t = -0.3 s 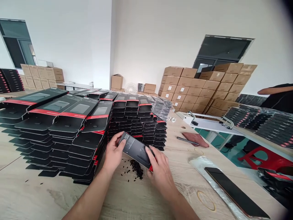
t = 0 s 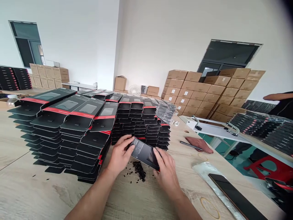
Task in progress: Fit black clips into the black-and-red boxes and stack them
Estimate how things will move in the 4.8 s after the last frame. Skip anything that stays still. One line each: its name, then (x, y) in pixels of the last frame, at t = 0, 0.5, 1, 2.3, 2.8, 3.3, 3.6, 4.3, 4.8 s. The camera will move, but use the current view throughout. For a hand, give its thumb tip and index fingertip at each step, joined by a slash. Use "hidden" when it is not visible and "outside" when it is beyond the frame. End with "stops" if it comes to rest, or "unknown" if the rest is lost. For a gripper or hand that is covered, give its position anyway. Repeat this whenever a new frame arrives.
black-and-red box: (145, 154) (149, 147) (143, 163) (147, 161) (148, 160) (147, 159) (154, 168) (146, 163) (181, 122)
left hand: (133, 146)/(136, 138) (137, 146)/(130, 132) (144, 151)/(146, 140) (141, 168)/(151, 151) (142, 168)/(150, 149) (144, 167)/(150, 146) (154, 165)/(154, 150) (137, 144)/(131, 135) (142, 154)/(136, 137)
right hand: (158, 167)/(153, 148) (150, 163)/(158, 145) (157, 160)/(163, 145) (167, 160)/(166, 164) (167, 164)/(164, 154) (159, 165)/(161, 148) (169, 161)/(170, 151) (154, 169)/(152, 151) (186, 122)/(185, 120)

